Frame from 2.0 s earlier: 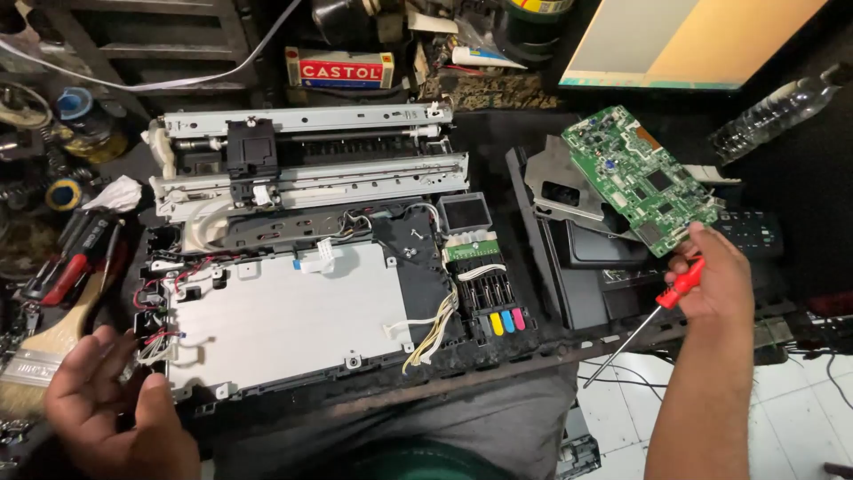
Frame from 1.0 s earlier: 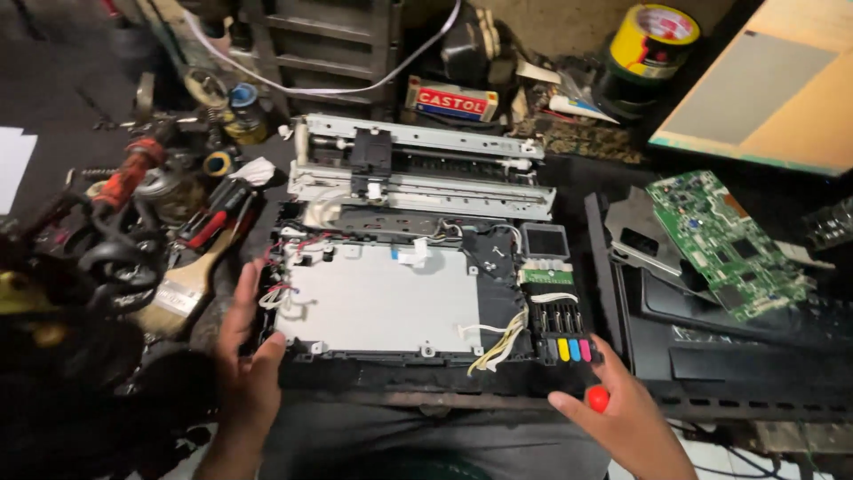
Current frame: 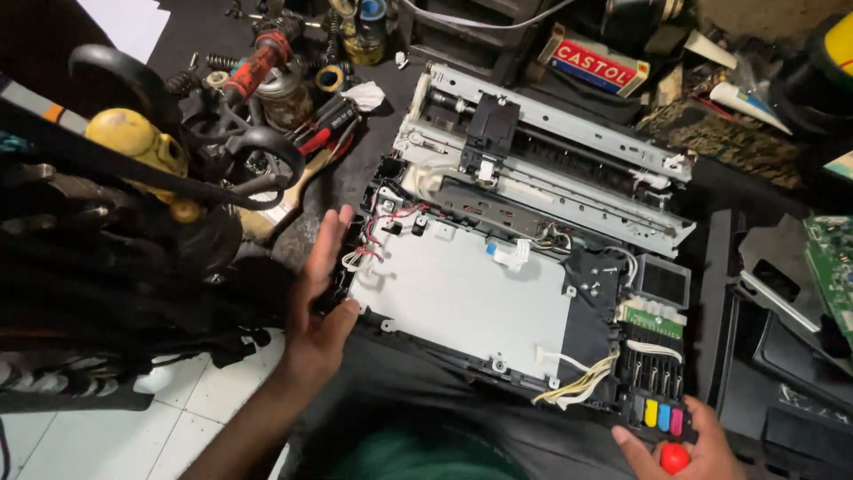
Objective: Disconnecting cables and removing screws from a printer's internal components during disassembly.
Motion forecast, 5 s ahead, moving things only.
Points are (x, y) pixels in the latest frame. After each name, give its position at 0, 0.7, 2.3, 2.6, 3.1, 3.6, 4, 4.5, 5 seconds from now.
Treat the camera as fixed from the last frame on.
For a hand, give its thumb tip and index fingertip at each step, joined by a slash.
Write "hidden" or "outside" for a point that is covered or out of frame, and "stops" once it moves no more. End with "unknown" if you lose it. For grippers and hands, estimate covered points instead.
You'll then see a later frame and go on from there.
red-handled screwdriver: (673, 457) (649, 443) (718, 377) (682, 346) hidden hidden hidden hidden hidden
open printer chassis: (507, 247) (488, 234) (506, 246) (504, 244) (498, 236) stops
left hand: (354, 298)/(332, 219) (336, 284)/(327, 215) (333, 301)/(338, 225) (339, 294)/(343, 228) (354, 274)/(348, 210) (356, 288)/(356, 215) (360, 296)/(342, 210) (346, 298)/(352, 214) (353, 284)/(347, 213)
right hand: (615, 428)/(669, 412) (591, 414)/(660, 397) (740, 403)/(719, 383) (665, 377)/(679, 347) (700, 411)/(716, 341) (639, 404)/(688, 334) (560, 397)/(622, 304) (586, 356)/(635, 265) (583, 358)/(607, 265)

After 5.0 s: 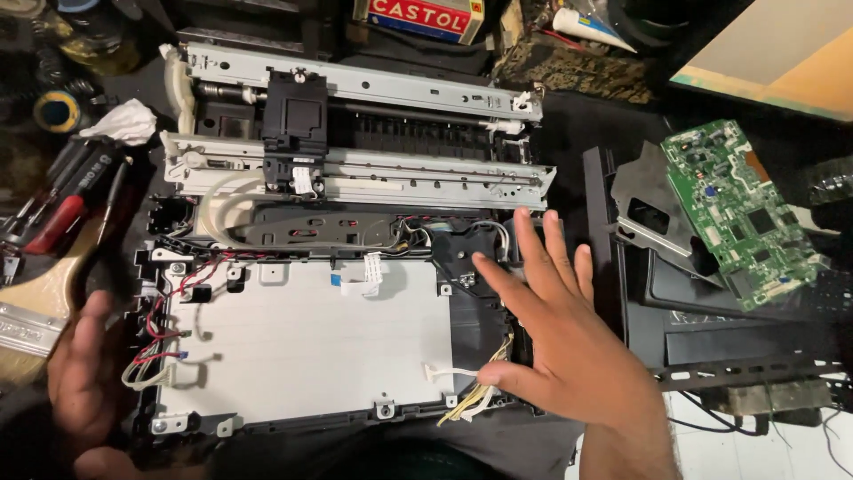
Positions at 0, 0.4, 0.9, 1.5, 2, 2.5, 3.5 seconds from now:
open printer chassis: (353, 251) (353, 251) (353, 251) (353, 251) (353, 251) (353, 251) (338, 243)
left hand: (79, 468)/(95, 318) (79, 460)/(103, 319) (86, 335)/(87, 302) (98, 471)/(127, 327) outside/(120, 339) outside/(101, 329) (113, 426)/(111, 330)
right hand: (473, 369)/(475, 254) (523, 436)/(508, 290) (503, 410)/(518, 265) (493, 416)/(501, 275) (493, 411)/(507, 287) (589, 307)/(585, 278) (601, 382)/(616, 322)

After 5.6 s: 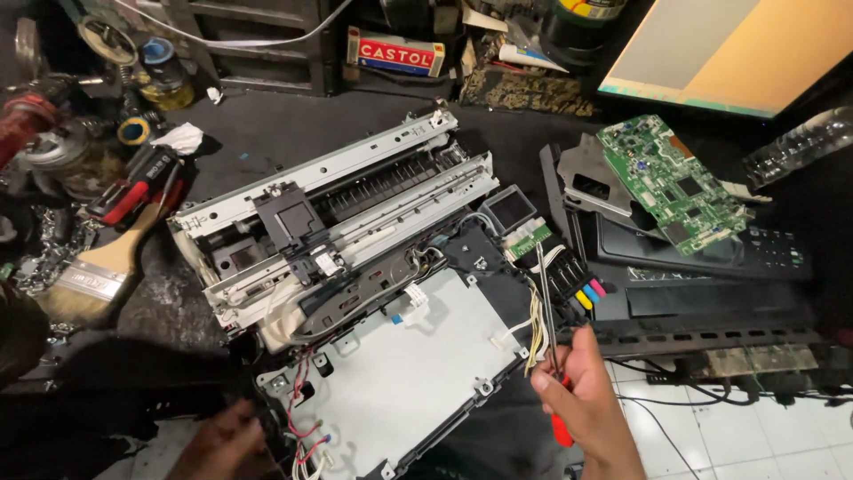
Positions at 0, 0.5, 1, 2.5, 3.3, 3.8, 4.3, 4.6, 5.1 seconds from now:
red-handled screwdriver: (558, 389) (537, 341) (525, 253) (540, 263) (538, 275) stops
open printer chassis: (386, 293) (361, 296) (356, 251) (369, 229) stops
right hand: (536, 370)/(550, 354) (516, 324)/(527, 297) (483, 207)/(509, 199) (526, 241)/(539, 206) (536, 364)/(532, 288) unknown

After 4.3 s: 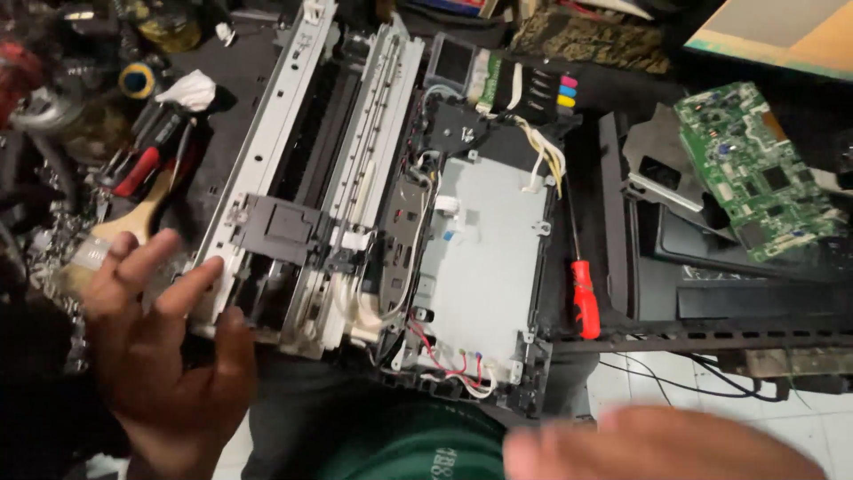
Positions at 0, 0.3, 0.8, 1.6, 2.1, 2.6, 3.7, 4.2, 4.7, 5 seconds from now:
left hand: (227, 309)/(217, 271) (258, 277)/(243, 233) (267, 269)/(223, 171) (295, 365)/(222, 262) (306, 355)/(225, 255) (306, 349)/(233, 260) (299, 345)/(232, 268) (300, 347)/(233, 270) (301, 346)/(232, 272) (293, 352)/(247, 294)
right hand: (397, 308)/(406, 185) (520, 278)/(513, 208) (421, 101)/(403, 43) (454, 219)/(436, 169) (422, 137)/(404, 95) (388, 11)/(371, 2) (399, 12)/(387, 15) (395, 11)/(388, 27) (388, 6)/(377, 14) (387, 7)/(377, 13)

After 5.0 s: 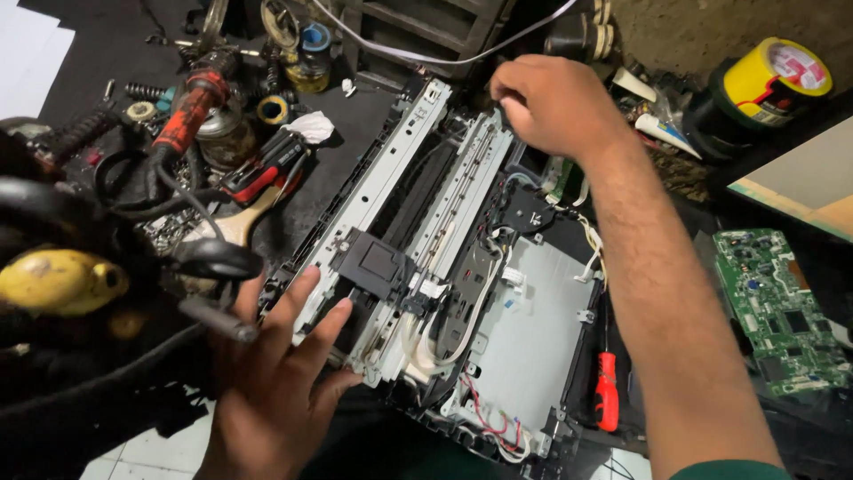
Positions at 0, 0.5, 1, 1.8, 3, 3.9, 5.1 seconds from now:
thin translucent encoder strip: hidden hidden hidden (366, 376) (365, 414) (568, 378) (540, 408)
left hand: (363, 372)/(347, 311) (363, 394)/(342, 340) (367, 395)/(347, 352) (341, 385)/(340, 377) (344, 381)/(332, 381) (392, 432)/(391, 425) (315, 398)/(320, 378)
right hand: (509, 105)/(500, 107) (473, 222)/(459, 198) (382, 382)/(400, 380) (425, 383)/(445, 409) (391, 424)/(438, 442) (630, 259)/(609, 270) (520, 327)/(501, 296)

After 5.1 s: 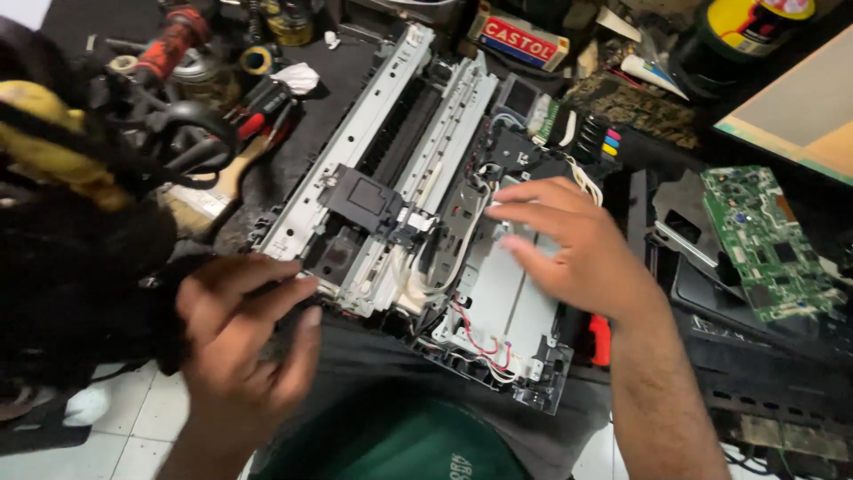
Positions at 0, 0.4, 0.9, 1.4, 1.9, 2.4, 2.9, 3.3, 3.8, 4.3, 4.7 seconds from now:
red-handled screwdriver: (600, 327) hidden hidden hidden hidden (609, 320) (717, 339) (743, 226) (618, 153) (601, 150) (571, 138)
black printhead carriage: (363, 200) (363, 200) (364, 195) (348, 215) (339, 239) stops
left hand: (307, 302)/(311, 281) (384, 294)/(374, 285) (429, 270)/(409, 241) (426, 278)/(410, 249) (420, 295)/(397, 299) (423, 301)/(385, 323) (413, 293)/(389, 309) (421, 290)/(400, 294) (419, 288)/(402, 283) stops
right hand: (505, 244)/(485, 214) (451, 217)/(434, 214) (443, 224)/(439, 226) (440, 246)/(424, 252) (452, 259)/(439, 248) (598, 278)/(605, 248) (709, 325)/(708, 260) (686, 228)/(642, 214) (526, 184)/(492, 215) (503, 180)/(474, 215) (477, 178)/(458, 217)

